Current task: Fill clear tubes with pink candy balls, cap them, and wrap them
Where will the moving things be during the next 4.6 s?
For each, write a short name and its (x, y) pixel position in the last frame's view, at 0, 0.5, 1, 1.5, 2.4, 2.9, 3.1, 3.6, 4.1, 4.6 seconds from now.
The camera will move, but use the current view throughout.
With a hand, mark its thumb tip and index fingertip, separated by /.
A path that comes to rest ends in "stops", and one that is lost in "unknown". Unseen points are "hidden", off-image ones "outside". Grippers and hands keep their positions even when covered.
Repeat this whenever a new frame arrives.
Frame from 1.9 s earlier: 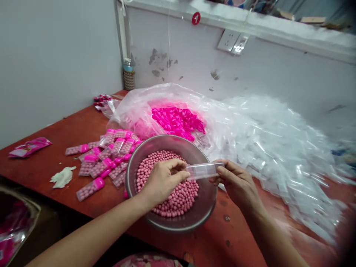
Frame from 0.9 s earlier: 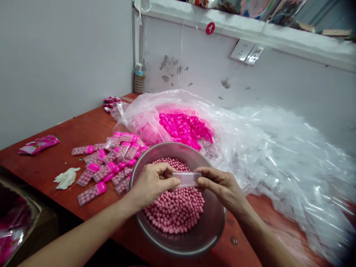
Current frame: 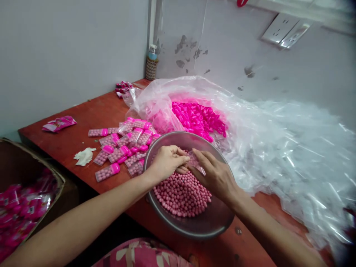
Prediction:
clear plastic tube: (188, 159) (170, 160) (179, 165) (179, 153) (180, 152) (178, 150) (173, 149) (178, 155) (176, 161) (178, 160)
clear plastic tube: (198, 165) (203, 173) stops
pink flip cap: hidden hidden hidden hidden hidden (198, 144) (185, 153) (187, 151) (186, 164) (196, 154)
left hand: (189, 158)/(188, 159) (167, 155)/(168, 152) (181, 169)/(187, 159) (185, 161)/(185, 162) (183, 154)/(184, 149) (182, 147)/(182, 146) (180, 146)/(179, 145) (182, 158)/(188, 155) (182, 166)/(189, 166) (181, 155)/(187, 148)
right hand: (192, 166)/(190, 151) (179, 187)/(178, 188) (185, 176)/(181, 158) (201, 161)/(196, 154) (206, 123)/(208, 125) (200, 136)/(195, 133) (184, 149)/(179, 142) (192, 155)/(184, 144) (192, 170)/(182, 154) (211, 158)/(201, 143)

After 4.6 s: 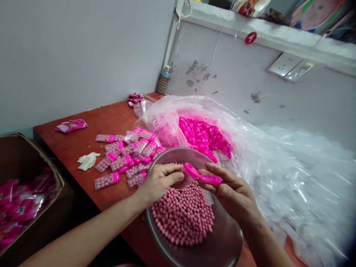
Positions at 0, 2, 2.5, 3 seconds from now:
clear plastic tube: (182, 179) hidden hidden (167, 180)
left hand: (186, 174)/(193, 167) (108, 201)/(103, 197) (100, 210)/(95, 202) unknown

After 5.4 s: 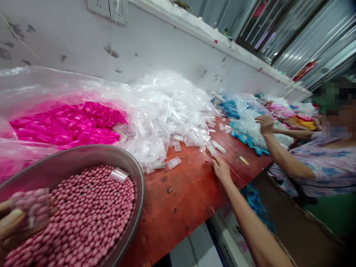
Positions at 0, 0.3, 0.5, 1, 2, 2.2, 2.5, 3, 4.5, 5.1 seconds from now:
clear plastic tube: hidden (32, 214) (35, 209) (21, 228) (22, 212) (26, 213) (41, 217) (13, 216) outside outside
pink flip cap: hidden hidden hidden hidden hidden hidden hidden hidden (56, 168) (38, 205)
right hand: (212, 160)/(209, 157) (203, 161)/(202, 162) (179, 151)/(177, 151) (41, 220)/(10, 222) (82, 180)/(79, 175) (39, 215)/(27, 214) (56, 228)/(68, 214) (109, 133)/(113, 133) (61, 186)/(65, 179) (30, 206)/(31, 205)

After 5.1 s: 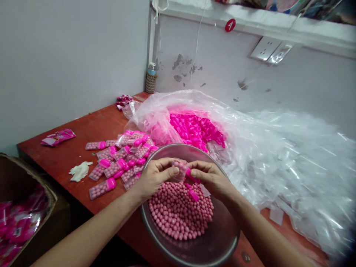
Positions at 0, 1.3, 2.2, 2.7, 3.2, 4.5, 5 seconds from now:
clear plastic tube: (178, 170) (178, 174) (179, 174) (177, 171) (126, 135) (123, 139) (123, 139)
clear plastic tube: (205, 190) (205, 190) (205, 190) (205, 190) (202, 183) (169, 174) (170, 175)
pink flip cap: (190, 174) (186, 174) (191, 173) (185, 170) (130, 131) stops
left hand: (181, 169)/(185, 163) (181, 175)/(189, 174) (184, 177)/(190, 176) (179, 173)/(186, 170) (138, 131)/(134, 120) (159, 165)/(163, 154) (165, 163)/(168, 153)
right hand: (190, 172)/(185, 170) (189, 178)/(185, 173) (195, 168)/(187, 165) (182, 165)/(180, 166) (202, 184)/(204, 181) (172, 182)/(167, 167) (175, 168)/(172, 169)

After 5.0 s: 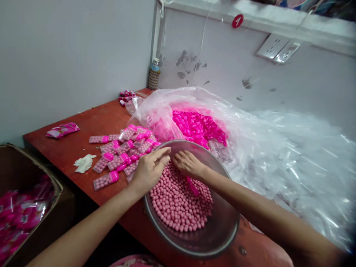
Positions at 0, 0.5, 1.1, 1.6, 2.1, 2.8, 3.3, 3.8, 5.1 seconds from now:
clear plastic tube: (173, 169) (174, 170) (182, 168) (179, 163) (181, 165) (183, 171) (181, 172) (175, 175) (175, 168)
pink flip cap: (192, 187) (192, 187) (192, 187) (192, 184) (187, 182) (203, 162) (188, 164) (179, 170) (178, 159)
left hand: (168, 157)/(172, 148) (170, 159)/(172, 145) (182, 171)/(188, 163) (184, 164)/(184, 161) (183, 169)/(185, 164) (184, 175)/(190, 171) (183, 175)/(193, 169) (177, 177)/(177, 186) (178, 164)/(181, 161)
right hand: (177, 163)/(174, 164) (177, 175)/(170, 161) (189, 175)/(186, 168) (196, 185)/(200, 181) (191, 191)/(192, 185) (198, 173)/(200, 169) (188, 175)/(191, 171) (182, 179)/(189, 182) (174, 177)/(179, 152)

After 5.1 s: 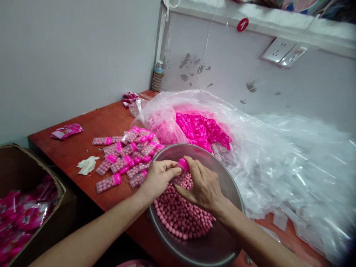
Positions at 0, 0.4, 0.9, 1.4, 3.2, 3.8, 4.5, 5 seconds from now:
clear plastic tube: (179, 173) (181, 172) (182, 172) hidden hidden hidden hidden (145, 133)
pink flip cap: (184, 165) (183, 162) (182, 162) hidden hidden hidden hidden (146, 123)
right hand: (178, 182)/(184, 157) (178, 176)/(183, 157) (179, 178)/(182, 156) (172, 180)/(174, 165) unknown

